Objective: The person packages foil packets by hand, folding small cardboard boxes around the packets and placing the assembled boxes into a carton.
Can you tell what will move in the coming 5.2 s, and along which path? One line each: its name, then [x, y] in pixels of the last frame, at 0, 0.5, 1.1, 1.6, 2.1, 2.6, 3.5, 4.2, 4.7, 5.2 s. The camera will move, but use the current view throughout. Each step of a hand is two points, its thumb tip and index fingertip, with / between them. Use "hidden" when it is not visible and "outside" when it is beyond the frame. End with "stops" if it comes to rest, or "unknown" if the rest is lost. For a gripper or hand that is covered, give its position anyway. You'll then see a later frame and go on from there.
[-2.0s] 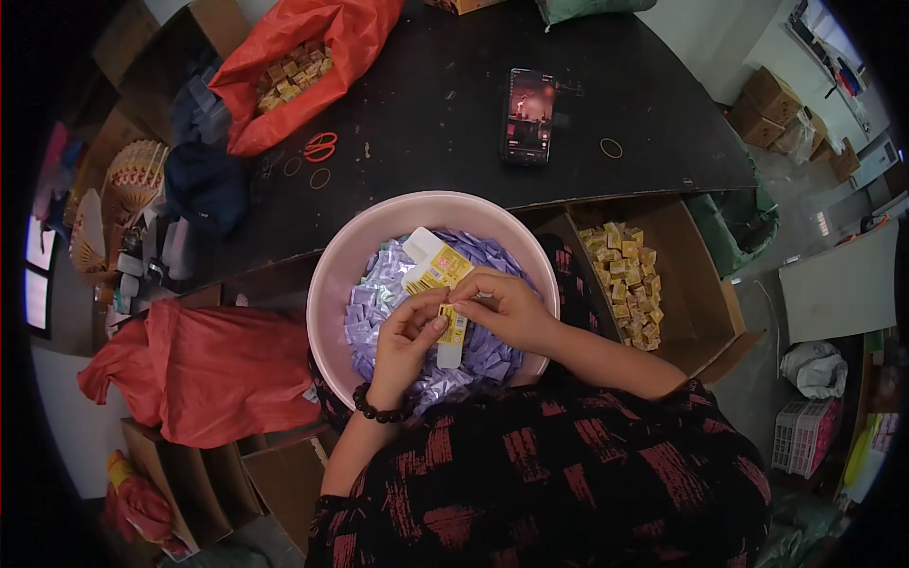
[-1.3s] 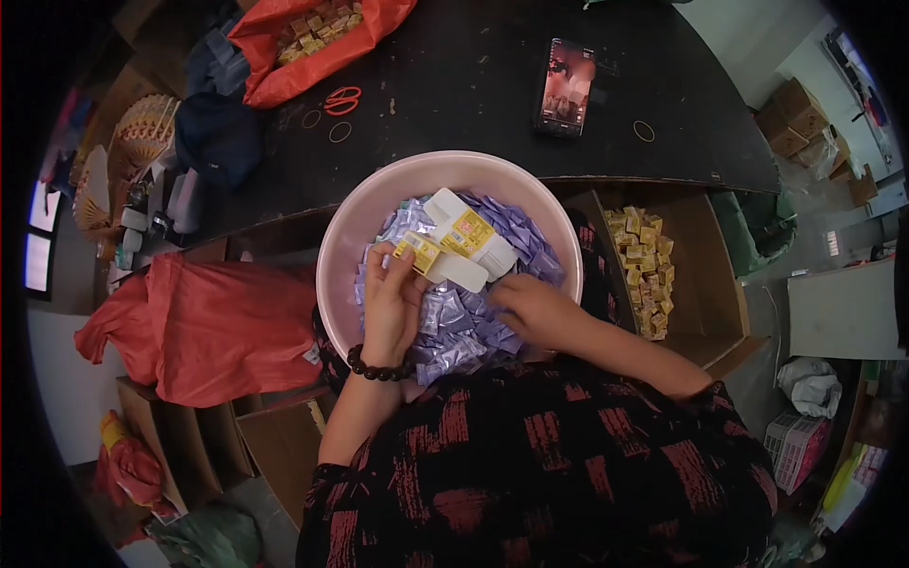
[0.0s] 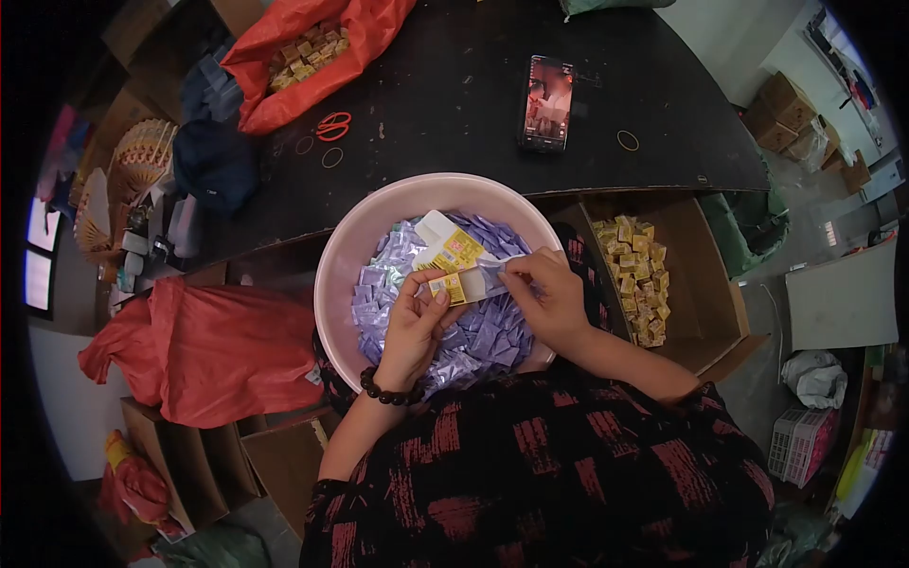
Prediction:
small yellow cardboard box: [447, 288] [456, 294] [462, 331] [460, 315] [470, 308] [467, 313] hidden hidden hidden hidden
small yellow cardboard box: [462, 247] [462, 247] [462, 247] [462, 247] [462, 247] [462, 247] [454, 244] [432, 264] [468, 309] [470, 306]
purple foil packet: [490, 266] [480, 286] hidden hidden hidden hidden hidden hidden hidden hidden
left hand: [442, 289]/[443, 272] [450, 296]/[453, 279] [453, 313]/[477, 293] [452, 301]/[466, 279] [450, 297]/[463, 271] [449, 293]/[468, 276] [412, 277]/[411, 263] [434, 284]/[413, 249] [466, 315]/[457, 287] [468, 315]/[448, 272]
right hand: [506, 283]/[506, 276] [501, 307]/[485, 297] [474, 344]/[473, 329] [469, 325]/[470, 313] [472, 311]/[467, 292] [469, 331]/[460, 291] [461, 257]/[476, 227] [456, 283]/[449, 243] [476, 299]/[471, 287] [473, 284]/[475, 280]

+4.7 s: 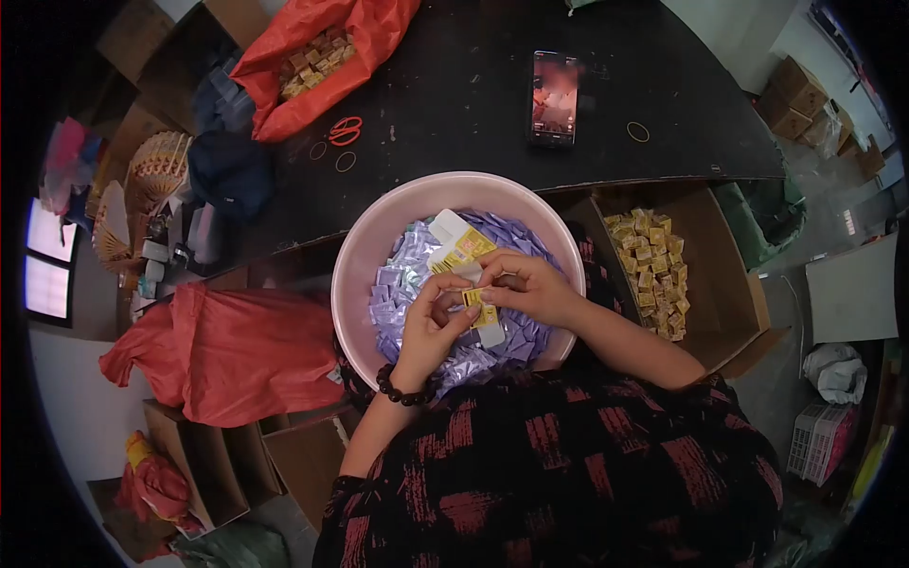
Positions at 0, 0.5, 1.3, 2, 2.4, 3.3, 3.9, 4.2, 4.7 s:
small yellow cardboard box: [479, 305] [480, 302] [460, 288] [415, 267] [423, 270] [464, 318] [469, 306] [476, 305] [492, 313]
left hand: [477, 312]/[468, 284] [479, 312]/[458, 269] [455, 290]/[449, 273] [410, 274]/[407, 249] [423, 278]/[418, 255] [444, 301]/[468, 281] [449, 289]/[474, 269] [452, 287]/[474, 263] [472, 288]/[486, 262]
right hand: [486, 295]/[482, 284] [483, 281]/[485, 277] [487, 242]/[478, 236] [482, 292]/[454, 273] [475, 305]/[451, 283] [473, 340]/[463, 315] [475, 318]/[473, 292] [476, 303]/[473, 287] [498, 317]/[486, 291]

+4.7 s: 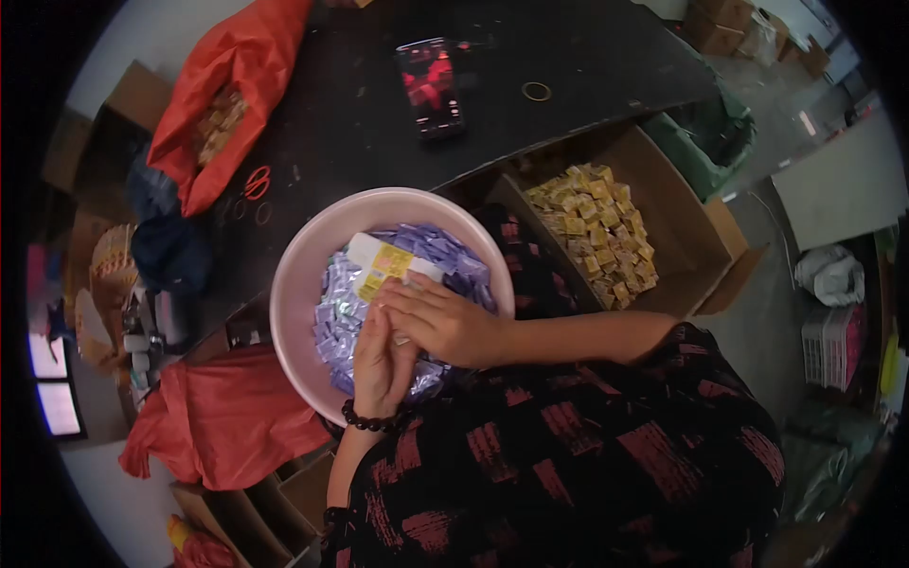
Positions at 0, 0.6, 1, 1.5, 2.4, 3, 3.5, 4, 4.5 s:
small yellow cardboard box: [401, 334] [395, 279] [421, 256] [443, 258] [571, 196] hidden hidden hidden hidden
small yellow cardboard box: [392, 261] [392, 261] [392, 261] [392, 261] [392, 261] [392, 261] [392, 261] [375, 263] [354, 303]
pink plastic basin of foil packets: [392, 305] [392, 305] [392, 305] [392, 305] [392, 305] [379, 318] stops
left hand: [378, 313]/[392, 280] [390, 287]/[391, 254] [418, 262]/[417, 233] [436, 257]/[439, 246] [537, 185]/[531, 173] [275, 317]/[268, 327] [279, 320]/[270, 325] [353, 318]/[347, 301] [335, 312]/[335, 288]
right hand: [413, 333]/[392, 312] [628, 223]/[637, 234] [526, 206]/[526, 203] [577, 279]/[572, 250] [570, 301]/[562, 264] [577, 306]/[567, 279] [370, 296]/[384, 258] [378, 264]/[379, 244] [359, 316]/[355, 272]

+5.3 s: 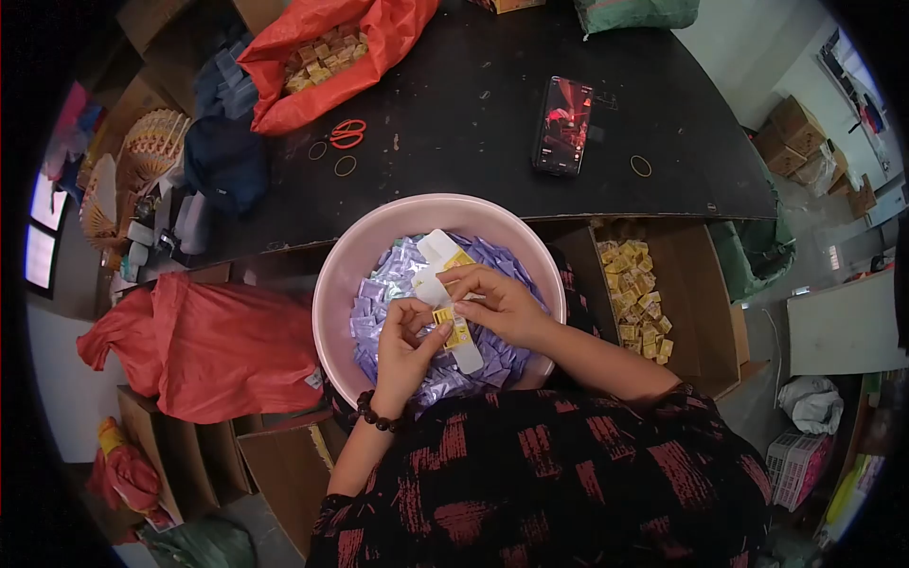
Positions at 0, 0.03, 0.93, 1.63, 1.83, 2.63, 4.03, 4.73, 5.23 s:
small yellow cardboard box: [452, 325] [452, 325] [432, 319] [422, 300] [418, 301] [454, 348] [567, 285] hidden hidden
small yellow cardboard box: [457, 263] [457, 263] [457, 263] [457, 263] [457, 263] [457, 263] [457, 263] [457, 269] [433, 296]
left hand: [448, 331]/[433, 306] [447, 329]/[429, 306] [426, 319]/[420, 301] [421, 307]/[416, 284] [416, 307]/[409, 283] [437, 324]/[455, 305] [447, 310]/[464, 301] [418, 304]/[419, 291] [416, 309]/[422, 287]
right hand: [458, 310]/[454, 303] [457, 309]/[454, 303] [461, 325]/[455, 309] [478, 318]/[477, 308] [477, 328]/[474, 318] [473, 350]/[464, 341] [559, 310]/[574, 266] [463, 270]/[477, 260] [440, 307]/[443, 273]

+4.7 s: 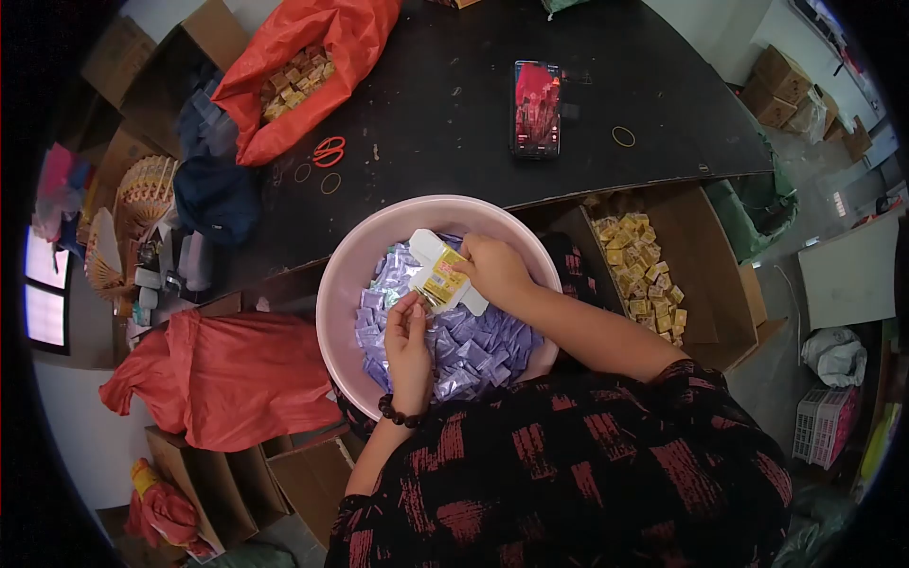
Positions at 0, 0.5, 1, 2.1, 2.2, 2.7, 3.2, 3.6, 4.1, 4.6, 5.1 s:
small yellow cardboard box: [449, 268] [426, 298] [439, 312] [464, 332] [450, 319] [388, 304] [434, 310] [444, 311] [450, 328] [463, 353] [468, 340]
left hand: [414, 308]/[415, 295] [412, 314]/[416, 290] [438, 323]/[413, 289] [454, 331]/[448, 307] [435, 320]/[429, 300] [382, 311]/[382, 288] [433, 313]/[430, 292] [442, 318]/[443, 296] [445, 323]/[454, 298] [451, 333]/[467, 305] [443, 325]/[464, 298]
right hand: [456, 268]/[469, 256] [434, 308]/[433, 274] [453, 316]/[434, 288] [467, 325]/[460, 319] [469, 320]/[462, 308] [505, 366]/[495, 360] [497, 289]/[485, 279] [486, 304]/[484, 281] [495, 319]/[480, 309] [471, 345]/[469, 329] [468, 334]/[463, 320]

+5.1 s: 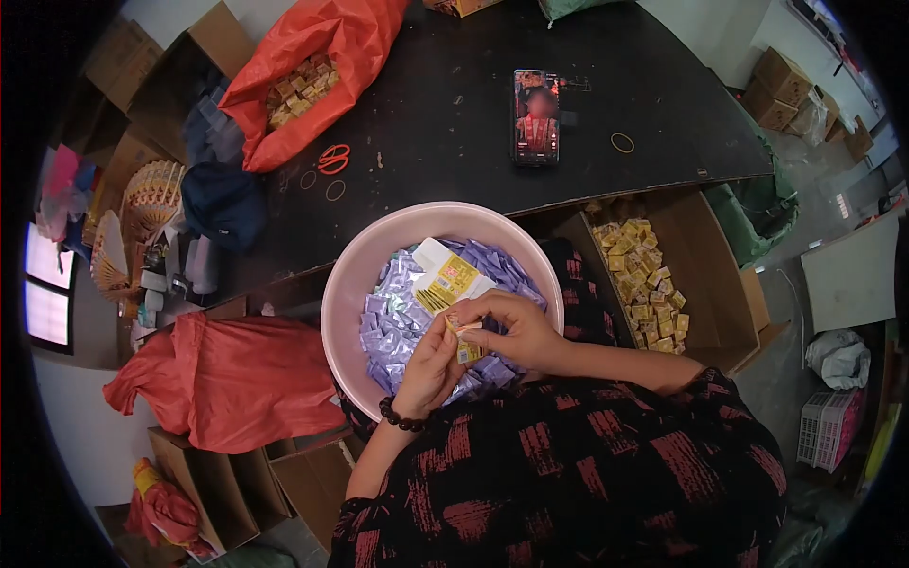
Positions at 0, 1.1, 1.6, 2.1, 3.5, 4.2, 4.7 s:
small yellow cardboard box: [467, 342] [662, 264] hidden hidden hidden hidden hidden
small yellow cardboard box: [457, 274] [457, 274] [446, 273] [423, 294] [460, 328] [388, 309] [398, 309]
left hand: [444, 328]/[465, 302] [415, 308]/[429, 299] [411, 312]/[412, 295] [420, 317]/[408, 295] [458, 338]/[434, 299] [381, 313]/[367, 303] [394, 314]/[386, 295]
right hand: [468, 337]/[463, 323] [500, 296]/[511, 261] [455, 273]/[459, 260] [434, 326]/[432, 295] [463, 304]/[462, 302] [488, 370]/[492, 354] [508, 385]/[504, 368]

